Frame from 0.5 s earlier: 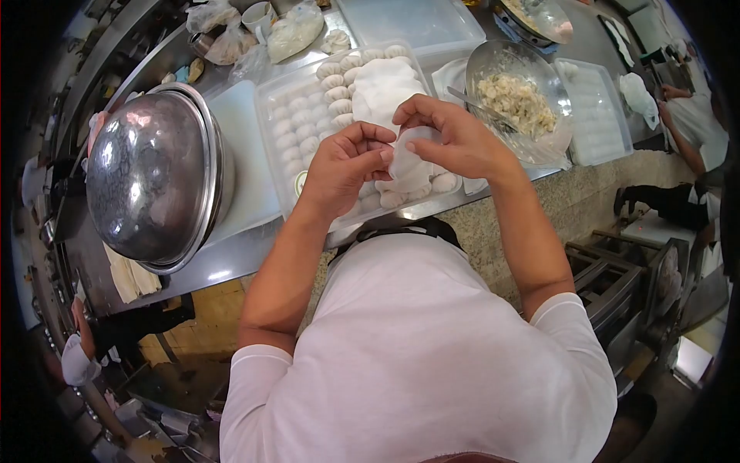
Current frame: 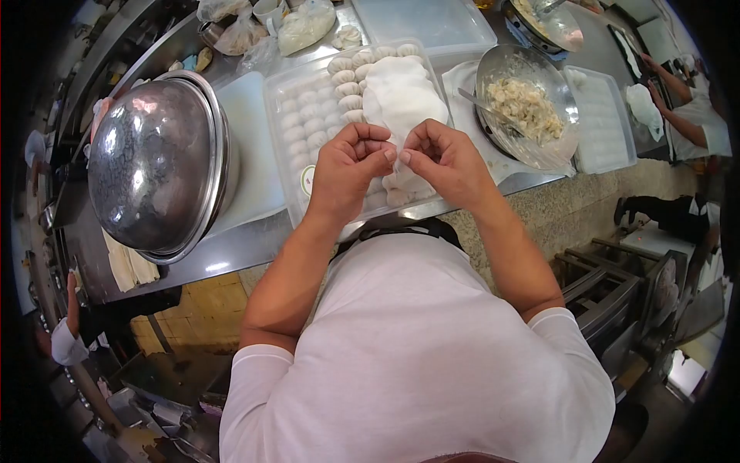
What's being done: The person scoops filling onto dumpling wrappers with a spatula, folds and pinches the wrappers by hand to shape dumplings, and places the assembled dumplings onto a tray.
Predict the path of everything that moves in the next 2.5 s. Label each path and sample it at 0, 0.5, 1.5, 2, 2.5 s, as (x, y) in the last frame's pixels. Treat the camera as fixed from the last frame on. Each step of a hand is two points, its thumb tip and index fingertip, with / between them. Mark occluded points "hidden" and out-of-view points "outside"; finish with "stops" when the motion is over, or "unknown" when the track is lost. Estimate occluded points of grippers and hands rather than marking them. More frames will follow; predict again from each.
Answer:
left hand: (391, 148)/(386, 132) (387, 159)/(382, 131) (389, 160)/(383, 121) (390, 159)/(382, 124) (408, 161)/(400, 138)

